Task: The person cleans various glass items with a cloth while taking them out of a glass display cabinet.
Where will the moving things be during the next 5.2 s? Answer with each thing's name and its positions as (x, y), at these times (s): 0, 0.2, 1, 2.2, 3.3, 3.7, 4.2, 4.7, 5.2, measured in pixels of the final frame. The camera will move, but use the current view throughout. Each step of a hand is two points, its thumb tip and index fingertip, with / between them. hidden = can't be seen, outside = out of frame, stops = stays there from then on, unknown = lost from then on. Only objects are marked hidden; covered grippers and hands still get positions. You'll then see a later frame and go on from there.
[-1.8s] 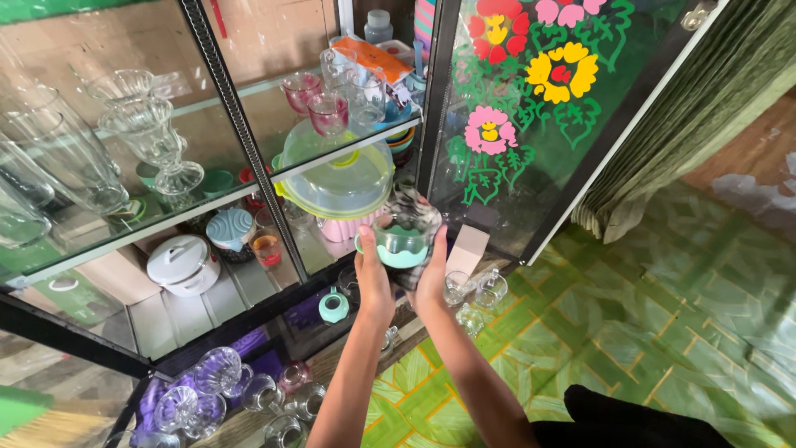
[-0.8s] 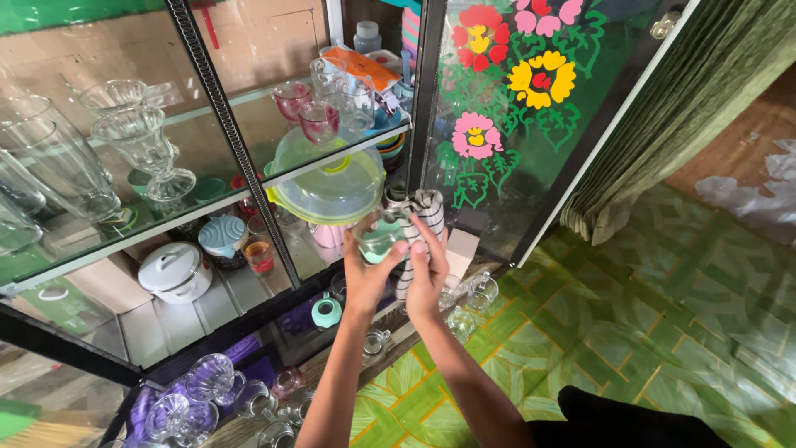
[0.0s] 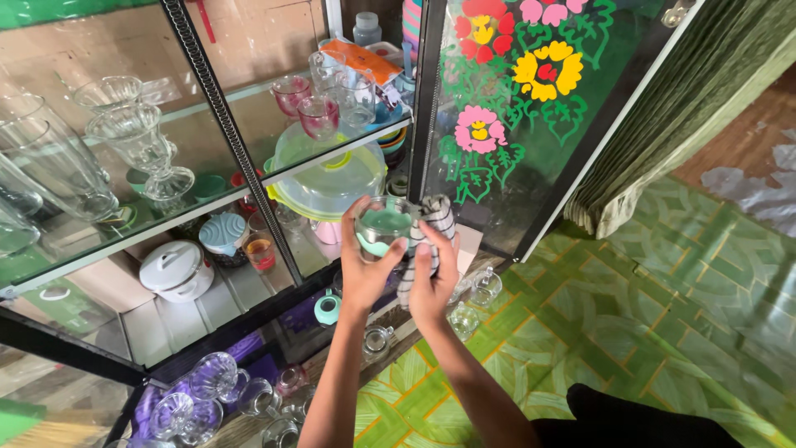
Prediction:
glass teacup with mint green holder: (384, 229) (393, 239) (348, 214) (347, 199) (365, 180) (364, 178) (371, 172) (374, 173) (373, 178)
grey striped cloth: (430, 231) (435, 223) (373, 243) (369, 221) (390, 213) (387, 206) (398, 196) (406, 195) (398, 202)
left hand: (403, 243)/(368, 200) (411, 262)/(376, 211) (339, 205)/(345, 189) (341, 181)/(351, 174) (372, 188)/(358, 154) (363, 178)/(356, 155) (372, 177)/(366, 142) (381, 185)/(368, 148) (364, 177)/(369, 166)
right hand: (423, 246)/(423, 227) (435, 222)/(439, 201) (372, 257)/(356, 222) (354, 231)/(355, 195) (370, 218)/(373, 185) (371, 214)/(370, 180) (381, 207)/(382, 167) (385, 206)/(388, 169) (381, 217)/(383, 179)

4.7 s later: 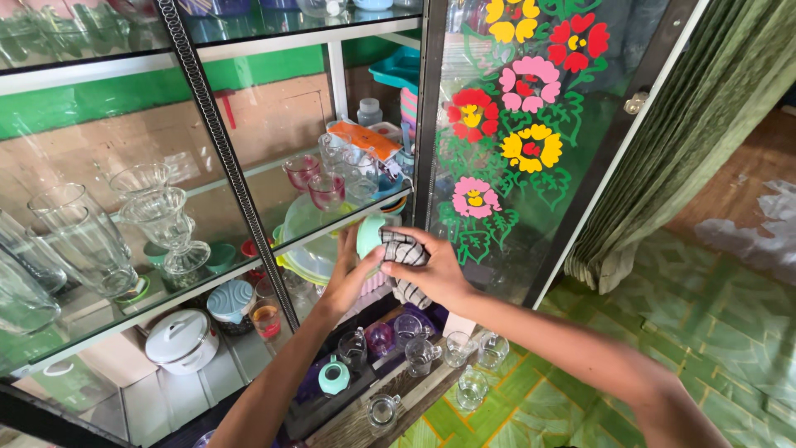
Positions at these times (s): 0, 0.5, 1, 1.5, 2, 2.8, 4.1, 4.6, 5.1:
glass teacup with mint green holder: (374, 238) (373, 242) (375, 246) (373, 258) (365, 252) (344, 249) (208, 307) (218, 307) (187, 301)
grey striped cloth: (404, 258) (397, 264) (396, 269) (399, 277) (383, 253) (385, 269) (250, 335) (233, 303) (220, 315)
left hand: (381, 249)/(368, 215) (365, 242)/(369, 230) (370, 237)/(372, 223) (360, 235)/(370, 229) (352, 227)/(365, 232) (339, 231)/(343, 222) (198, 298)/(214, 284) (183, 288)/(210, 283) (222, 318)/(179, 268)
right hand: (385, 268)/(387, 234) (381, 279)/(382, 243) (385, 281)/(381, 253) (390, 290)/(378, 267) (409, 272)/(378, 263) (382, 277)/(374, 248) (248, 345)/(224, 320) (272, 320)/(234, 319) (222, 329)/(187, 293)

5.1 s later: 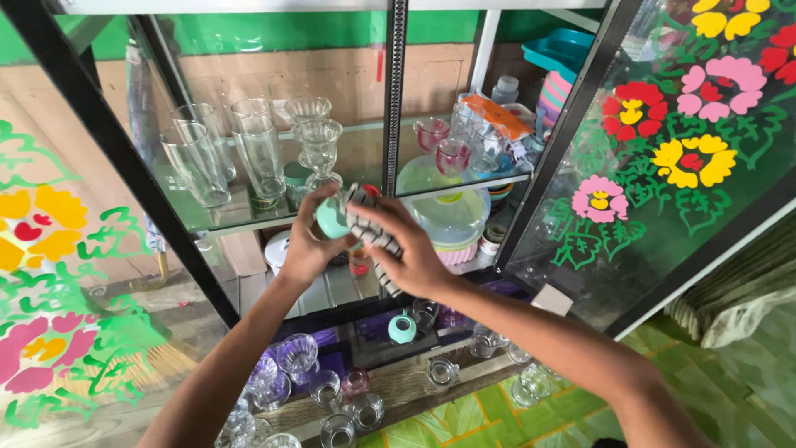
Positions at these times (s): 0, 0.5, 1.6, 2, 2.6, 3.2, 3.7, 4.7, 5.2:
glass teacup with mint green holder: (335, 217) (307, 221) (361, 229) (338, 276) (325, 297) (352, 290) (352, 283) (327, 289) (336, 295)
grey striped cloth: (372, 233) (353, 239) (407, 236) (384, 283) (367, 292) (399, 290) (398, 284) (372, 297) (385, 289)
left hand: (358, 239)/(335, 187) (336, 248)/(301, 193) (365, 237)/(336, 212) (341, 273)/(309, 262) (308, 302)/(292, 283) (343, 289)/(325, 271) (322, 287)/(322, 277) (297, 300)/(306, 275) (326, 295)/(317, 274)
right hand: (369, 245)/(354, 206) (351, 251)/(335, 225) (405, 221)/(406, 206) (372, 277)/(372, 263) (356, 284)/(356, 269) (385, 280)/(385, 254) (384, 273)/(388, 239) (363, 274)/(352, 258) (373, 274)/(366, 256)

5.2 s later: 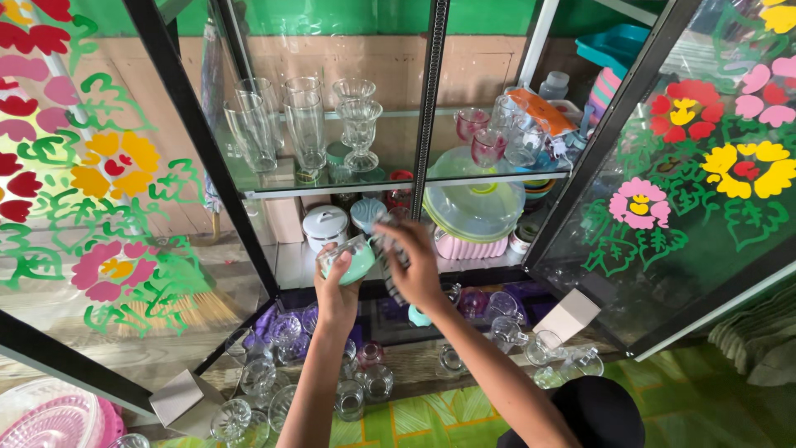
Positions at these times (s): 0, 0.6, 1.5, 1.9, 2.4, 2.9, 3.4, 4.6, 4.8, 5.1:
glass teacup with mint green holder: (351, 260) (351, 255) (342, 259) (346, 255) (360, 254) (338, 242) (335, 240) (364, 255) (364, 251) (381, 265)
grey striped cloth: (393, 259) (378, 268) (376, 275) (384, 268) (390, 262) (368, 259) (366, 262) (388, 257) (391, 261) (404, 248)
left hand: (341, 257)/(337, 240) (329, 245)/(352, 231) (330, 258)/(339, 237) (321, 253)/(324, 233) (339, 262)/(351, 245) (319, 251)/(339, 244) (320, 248)/(319, 243) (375, 263)/(347, 234) (382, 265)/(337, 231) (379, 279)/(370, 246)
right hand: (385, 244)/(379, 226) (371, 268)/(364, 251) (374, 249)/(366, 234) (379, 250)/(375, 235) (394, 234)/(389, 219) (365, 263)/(374, 237) (362, 268)/(361, 247) (400, 238)/(393, 217) (397, 249)/(393, 224) (419, 229)/(401, 216)

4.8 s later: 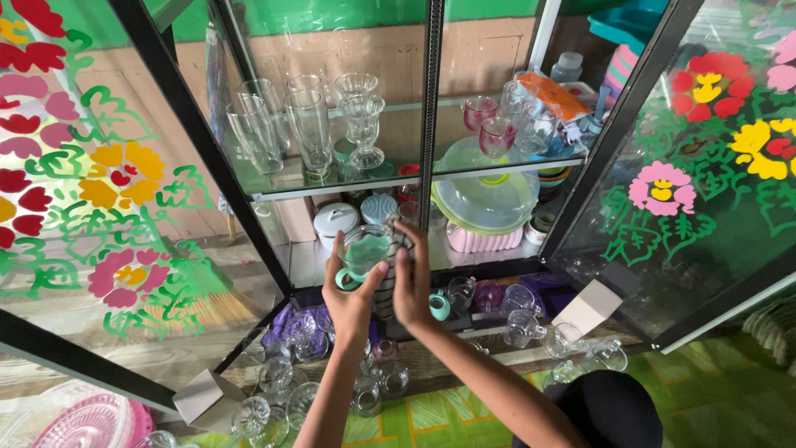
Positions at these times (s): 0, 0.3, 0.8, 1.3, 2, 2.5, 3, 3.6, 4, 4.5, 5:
glass teacup with mint green holder: (367, 251) (384, 265) (358, 256) (373, 288) (373, 263) (357, 252) (356, 253) (354, 260) (349, 258) (375, 252) (389, 269)
grey striped cloth: (393, 261) (407, 248) (391, 268) (406, 270) (391, 294) (388, 277) (379, 268) (386, 299) (370, 252) (393, 263) (413, 285)
left hand: (385, 265)/(339, 232) (382, 280)/(373, 246) (327, 257)/(355, 238) (348, 254)/(377, 245) (345, 246)/(332, 229) (360, 242)/(340, 224) (353, 241)/(339, 232) (356, 249)/(336, 238) (338, 243)/(330, 226) (362, 252)/(371, 229) (409, 292)/(386, 241)
right hand: (399, 249)/(395, 224) (422, 227)/(403, 215) (388, 254)/(383, 237) (396, 256)/(388, 245) (403, 259)/(385, 238) (386, 273)/(387, 251) (385, 281)/(369, 269) (375, 282)/(373, 268) (380, 279)/(373, 264) (374, 271)/(383, 247) (392, 262)/(407, 269)

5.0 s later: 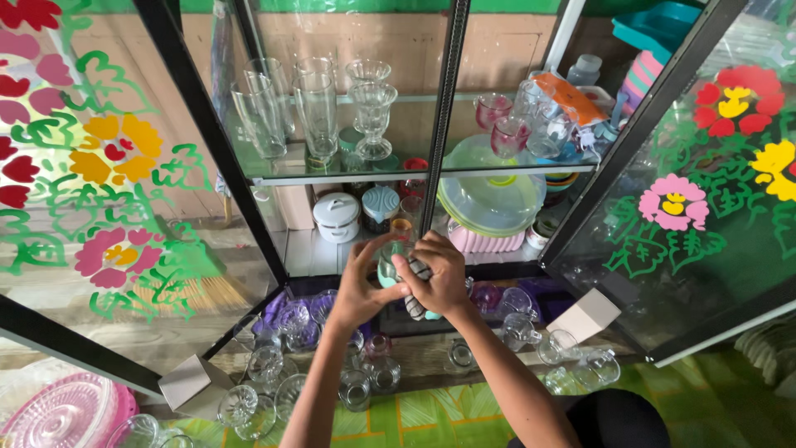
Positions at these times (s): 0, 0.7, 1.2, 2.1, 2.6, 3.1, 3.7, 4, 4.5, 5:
glass teacup with mint green holder: (393, 265) (407, 247) (417, 238) (413, 235) (415, 235) (419, 234) (429, 234) (438, 248) (434, 227) (432, 240)
grey striped cloth: (417, 284) (433, 265) (443, 265) (440, 249) (452, 239) (466, 255) (454, 263) (467, 260) (455, 293) (459, 282)
left hand: (411, 290)/(391, 235) (427, 274)/(384, 226) (429, 267)/(404, 209) (437, 263)/(398, 206) (440, 261)/(409, 220) (416, 249)/(404, 217) (437, 255)/(427, 216) (438, 268)/(441, 229) (454, 257)/(421, 203) (438, 265)/(441, 211)
right hand: (397, 258)/(411, 266) (445, 239)/(427, 229) (465, 224)/(430, 215) (448, 238)/(448, 215) (444, 237)/(440, 218) (481, 221)/(473, 203) (481, 234)/(465, 219) (488, 229)/(469, 217) (473, 249)/(445, 260) (454, 266)/(443, 246)

